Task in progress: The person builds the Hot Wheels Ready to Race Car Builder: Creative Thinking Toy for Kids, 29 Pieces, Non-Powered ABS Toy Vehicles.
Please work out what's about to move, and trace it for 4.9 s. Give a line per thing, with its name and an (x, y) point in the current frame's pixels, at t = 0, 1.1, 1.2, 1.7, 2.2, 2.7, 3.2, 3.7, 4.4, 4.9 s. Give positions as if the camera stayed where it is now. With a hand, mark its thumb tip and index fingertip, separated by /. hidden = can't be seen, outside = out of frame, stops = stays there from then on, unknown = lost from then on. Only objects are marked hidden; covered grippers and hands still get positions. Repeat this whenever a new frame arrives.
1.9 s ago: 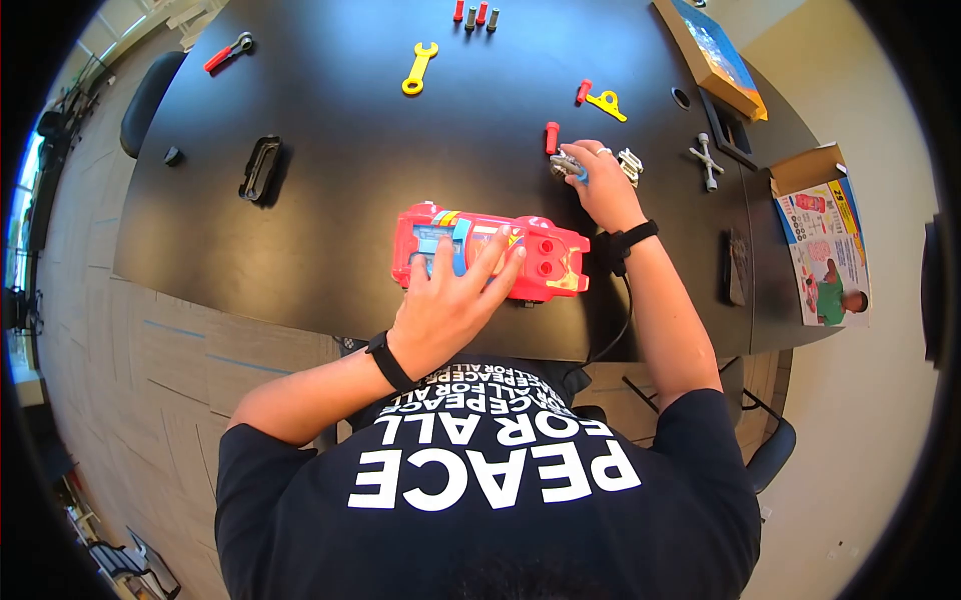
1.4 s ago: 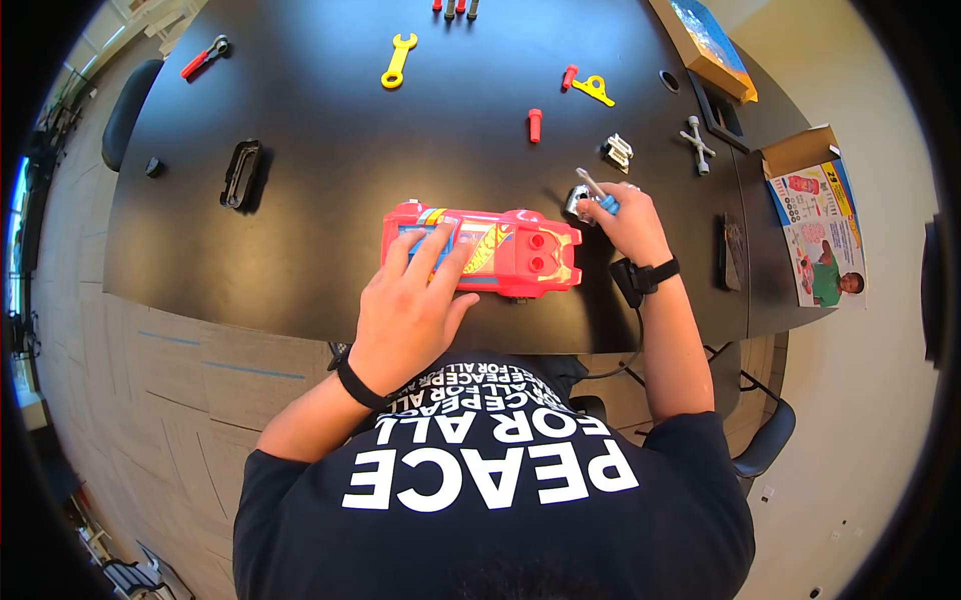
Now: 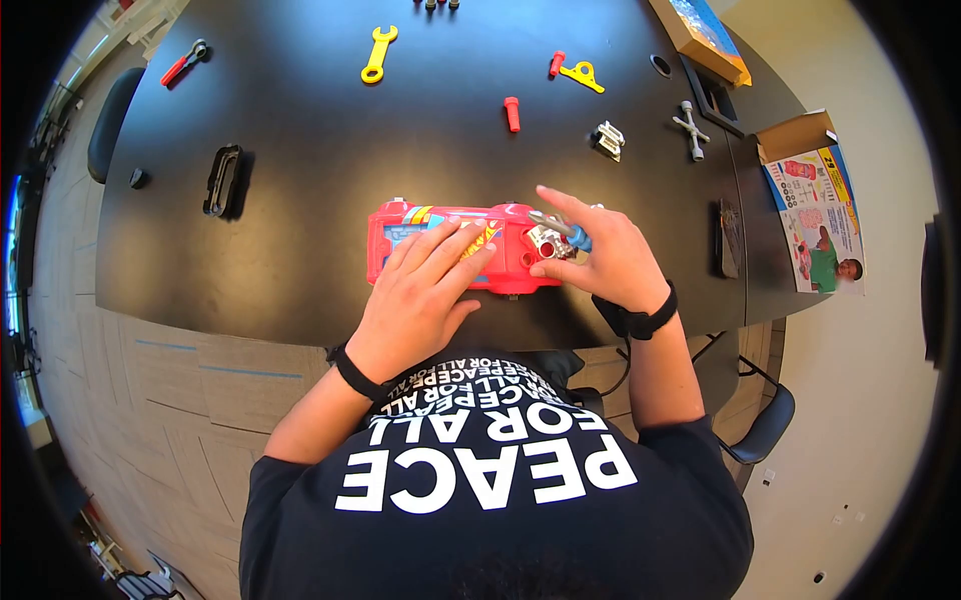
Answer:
red toy car: (471, 249) (471, 248) (469, 249) (475, 248) (454, 249) (437, 247) stops
blue-handled toy screwdriver: (566, 231) (542, 229) (535, 225) (544, 244) (529, 137) (558, 116) (533, 216) (538, 70) (545, 239) (570, 238)
chrome engine piece with two holes: (550, 240) (527, 251) (521, 250) (527, 251) (493, 252) stops
red toy screw: (512, 114) (512, 114) (512, 114) (512, 114) (518, 106) (519, 157) (501, 223) (498, 233) stops
red toy screw: (556, 63) (556, 63) (556, 63) (556, 63) (556, 63) (556, 63) (556, 63) (557, 59) (502, 251) (501, 258)
left hand: (468, 300)/(490, 242) (472, 298)/(492, 244) (472, 298)/(492, 244) (474, 300)/(497, 244) (461, 299)/(472, 243) (452, 295)/(452, 245) (450, 294)/(451, 245) (452, 289)/(451, 242) (457, 281)/(451, 241) (467, 268)/(462, 215)
right hand: (536, 256)/(552, 210) (529, 247)/(517, 224) (521, 244)/(512, 216) (524, 258)/(528, 225) (519, 143)/(514, 105) (523, 152)/(527, 139) (511, 226)/(513, 209) (539, 82)/(541, 60) (513, 248)/(516, 216) (566, 246)/(564, 208)

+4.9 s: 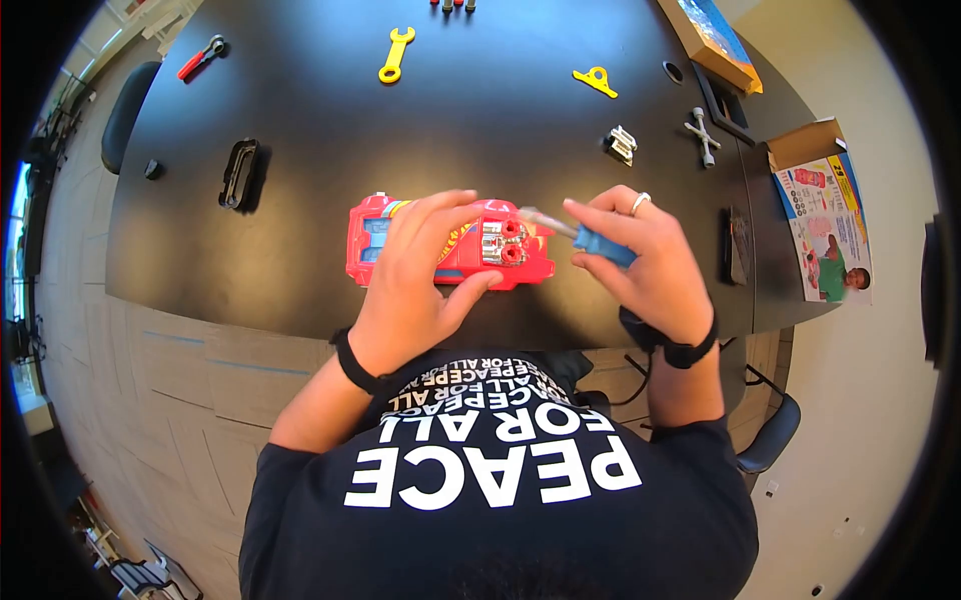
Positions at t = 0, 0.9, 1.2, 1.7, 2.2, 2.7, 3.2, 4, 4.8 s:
blue-handled toy screwdriver: (581, 237) (550, 247) (559, 234) (560, 232) (551, 225) (537, 229) (549, 256) (542, 253) (530, 250)
left hand: (480, 264)/(476, 212) (520, 220)/(526, 185) (528, 222)/(542, 173) (519, 216)/(537, 154) (518, 219)/(526, 166) (514, 219)/(520, 177) (512, 241)/(519, 191) (514, 253)/(524, 184) (506, 241)/(508, 176)
right hand: (577, 244)/(576, 207) (557, 221)/(567, 188) (531, 207)/(556, 172) (522, 214)/(544, 175) (518, 215)/(523, 187) (526, 219)/(518, 187) (535, 248)/(549, 207) (507, 245)/(529, 198) (514, 241)/(527, 208)

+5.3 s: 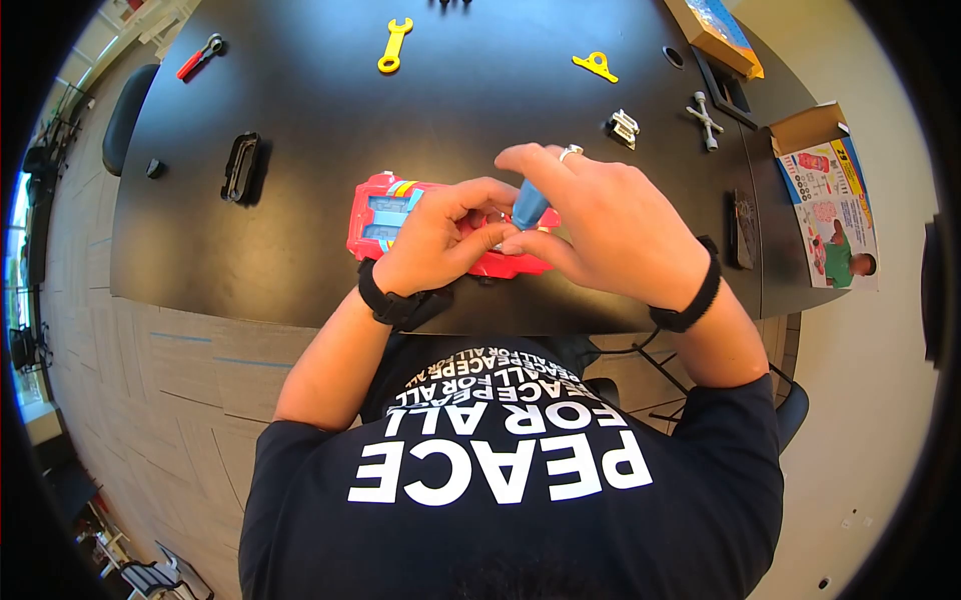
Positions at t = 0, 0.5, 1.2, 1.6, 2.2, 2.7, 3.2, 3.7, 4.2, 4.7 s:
red toy car: (452, 228) (451, 228) (451, 227) (469, 226) (468, 225) (468, 225) (462, 227) (462, 226) (467, 223) (481, 210)
blue-handled toy screwdriver: (526, 211) (528, 222) (588, 169) (608, 171) stops
chrome ribbed exhaust piece: (623, 129) (623, 129) (623, 129) (623, 129) (622, 126) (576, 214) (396, 207) (407, 218) (414, 215) (431, 201)
left hand: (510, 232)/(521, 205) (518, 240)/(528, 209) (525, 236)/(535, 199) (533, 239)/(546, 218) (416, 296)/(411, 279) (490, 302)/(489, 245) (401, 238)/(404, 177) (406, 246)/(413, 192) (409, 229)/(416, 182) (416, 253)/(434, 202)
right hand: (509, 223)/(544, 182) (511, 235)/(546, 181) (612, 185)/(625, 172) (615, 186)/(627, 171) (626, 144)/(610, 104) (570, 218)/(571, 207) (508, 247)/(528, 197) (519, 237)/(527, 195) (525, 233)/(532, 192) (541, 215)/(546, 176)

